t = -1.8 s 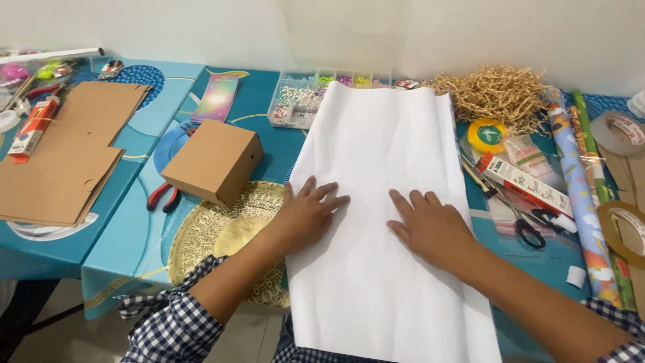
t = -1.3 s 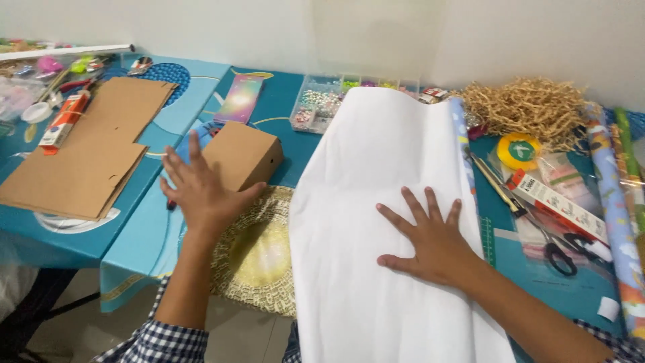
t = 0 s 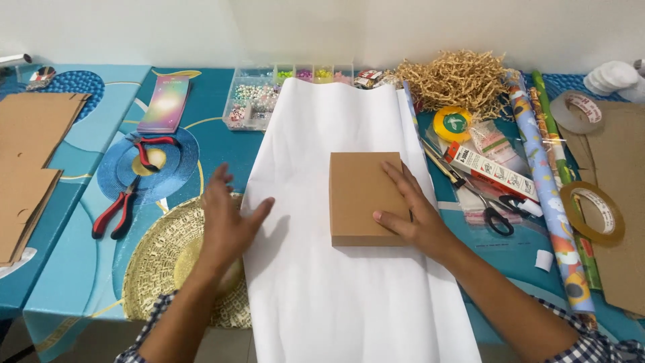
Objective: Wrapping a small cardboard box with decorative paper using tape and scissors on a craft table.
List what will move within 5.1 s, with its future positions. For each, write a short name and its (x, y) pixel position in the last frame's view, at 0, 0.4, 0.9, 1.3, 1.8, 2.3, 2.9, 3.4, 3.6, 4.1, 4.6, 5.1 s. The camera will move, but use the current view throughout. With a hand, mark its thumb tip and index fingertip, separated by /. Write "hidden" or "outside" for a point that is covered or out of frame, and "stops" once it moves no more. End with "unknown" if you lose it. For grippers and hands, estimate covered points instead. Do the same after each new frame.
small brown cardboard box: (368, 198) (351, 205) (347, 201) (345, 200) (368, 193) (368, 194) (372, 200) (372, 192) (375, 194) (367, 188) (368, 190) (376, 217)
lavender patterned wrapping paper sheet with white back: (348, 222) (337, 226) (334, 225) (352, 256) (346, 224) (352, 220) (355, 213) (354, 212) (359, 210) (354, 207) (356, 213) (355, 215)
left hand: (268, 204)/(224, 166) (258, 192)/(252, 185) (269, 200)/(262, 162) (320, 185)/(306, 140) (334, 188)/(343, 170) (356, 220)/(359, 194) (384, 246)/(374, 186) (355, 215)/(352, 172) (358, 220)/(337, 163) (360, 217)/(350, 168) (376, 236)/(351, 168) (379, 234)/(354, 170)
right hand: (375, 217)/(383, 162) (360, 227)/(371, 171) (360, 221)/(362, 168) (354, 220)/(347, 169) (368, 213)/(347, 168) (363, 180)/(360, 175) (356, 137)/(360, 122) (386, 175)/(387, 157) (384, 185)/(378, 169) (369, 185)/(361, 172) (374, 190)/(378, 170) (332, 172)/(323, 167)

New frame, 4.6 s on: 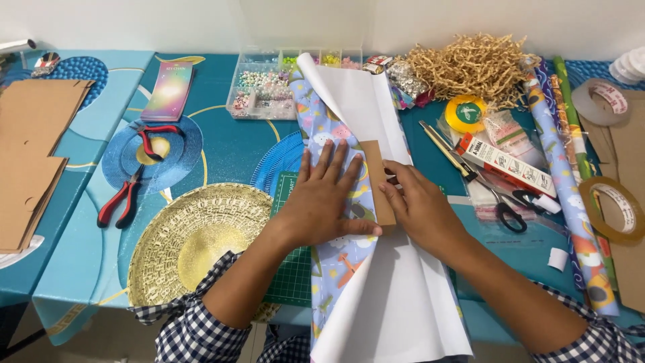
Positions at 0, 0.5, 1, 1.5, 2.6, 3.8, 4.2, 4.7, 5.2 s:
small brown cardboard box: (376, 185) (383, 212) (381, 196) (379, 183) (376, 183) (379, 188) (378, 190) (385, 194) (370, 202)
left hand: (383, 231)/(359, 159) (386, 229)/(362, 161) (384, 228)/(362, 157) (387, 229)/(367, 162) (391, 225)/(369, 164) (388, 226)/(369, 164) (391, 226)/(369, 168) (390, 232)/(377, 161) (384, 237)/(382, 182)
right hand: (382, 183)/(386, 163) (339, 163)/(330, 159) (318, 96)/(330, 67) (341, 71)/(347, 73) (386, 181)/(387, 175) (392, 156)/(397, 151) (384, 193)/(391, 159) (439, 226)/(442, 226) (428, 220)/(424, 226)

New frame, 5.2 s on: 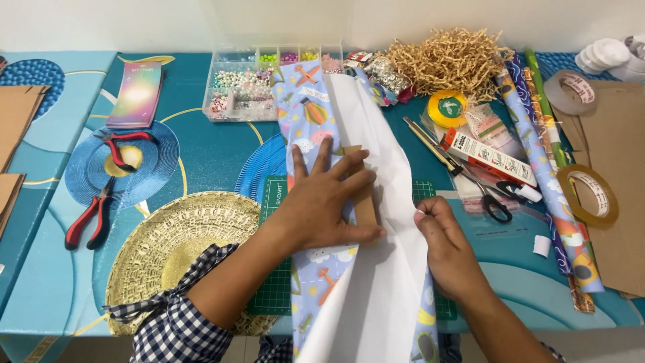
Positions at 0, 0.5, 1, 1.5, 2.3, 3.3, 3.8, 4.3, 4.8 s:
small brown cardboard box: (363, 202) (361, 198) (318, 200) (294, 199) (290, 203) (304, 200) (287, 212) (284, 221) (282, 226)
lavender patterned wrapping paper sheet with white back: (355, 212) (354, 218) (332, 229) (309, 226) (316, 229) (305, 224) (290, 216) (286, 216) (285, 215)
left hand: (379, 237)/(373, 180) (358, 198)/(354, 146) (253, 154)/(243, 138) (224, 193)/(230, 181) (246, 186)/(269, 158) (290, 199)/(289, 166) (289, 198)/(279, 164) (271, 206)/(261, 148) (272, 205)/(254, 143)
right hand: (420, 215)/(416, 221) (365, 276)/(376, 193) (341, 251)/(341, 179) (320, 248)/(321, 183) (302, 268)/(312, 188) (366, 173)/(365, 180) (292, 194)/(298, 196) (300, 195)/(283, 193) (289, 195)/(288, 198)

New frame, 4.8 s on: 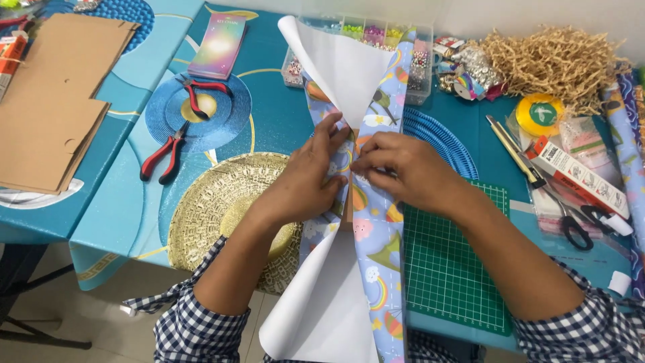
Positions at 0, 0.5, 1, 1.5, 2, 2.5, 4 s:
lavender patterned wrapping paper sheet with white back: (353, 192) (354, 191) (353, 198) (358, 198) (358, 203) (374, 223) (401, 229)
left hand: (341, 179)/(339, 112) (343, 180)/(331, 101) (406, 233)/(342, 171) (329, 287)/(356, 238) outside (217, 294)/(207, 298) (374, 212)/(394, 200)
right hand: (362, 172)/(360, 175) (349, 164)/(341, 150) (348, 167)/(337, 158) (350, 159)/(339, 159) (359, 159)/(343, 158) (396, 204)/(394, 192) (408, 220)/(406, 210)

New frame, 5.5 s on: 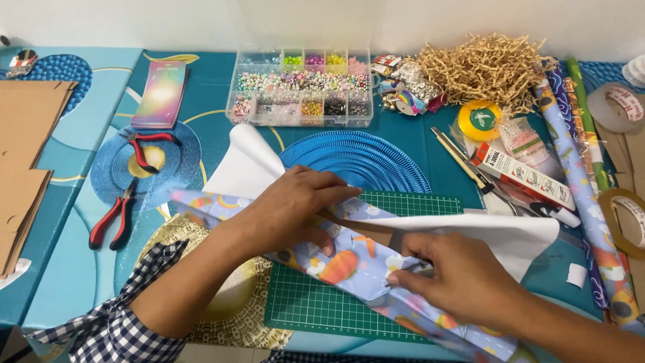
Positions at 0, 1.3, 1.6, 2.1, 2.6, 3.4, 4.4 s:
lavender patterned wrapping paper sheet with white back: (358, 252) (348, 248) (349, 243) (348, 241) (338, 233) (346, 233) (358, 244)
left hand: (327, 251)/(359, 195) (339, 248)/(342, 213) (338, 244)/(340, 216) (340, 249)/(338, 212) (280, 196)/(302, 188) (324, 259)/(342, 210) (319, 251)/(347, 232)
right hand: (391, 278)/(418, 276) (389, 225)/(373, 231) (375, 233)/(365, 231) (367, 236)/(350, 222) (364, 236)/(352, 225) (357, 237)/(349, 227) (434, 247)/(440, 266)

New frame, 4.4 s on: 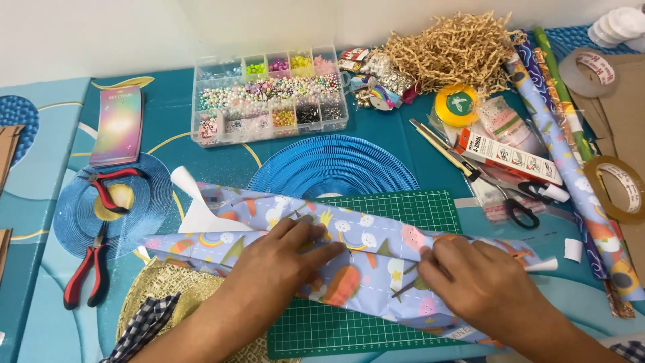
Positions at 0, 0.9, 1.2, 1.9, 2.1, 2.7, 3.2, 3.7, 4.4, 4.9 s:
lavender patterned wrapping paper sheet with white back: (353, 257) (356, 260) (347, 258) (352, 256) (348, 251) (347, 252) (344, 255) (350, 256) (349, 229) (355, 233)
left hand: (314, 270)/(339, 247) (305, 272)/(341, 243) (321, 274)/(341, 244) (239, 218)/(264, 209) (218, 200)/(229, 196) (184, 201)/(182, 199) (143, 191)/(171, 198) (360, 335)/(360, 243) (375, 282)/(360, 215) (375, 285)/(360, 217)
right hand: (430, 249)/(440, 268) (448, 280)/(442, 266) (333, 303)/(346, 229) (325, 307)/(340, 256) (325, 306)/(340, 256) (325, 304)/(340, 258) (324, 306)/(340, 260) (351, 301)/(348, 265) (486, 216)/(477, 177) (512, 199)/(508, 188)

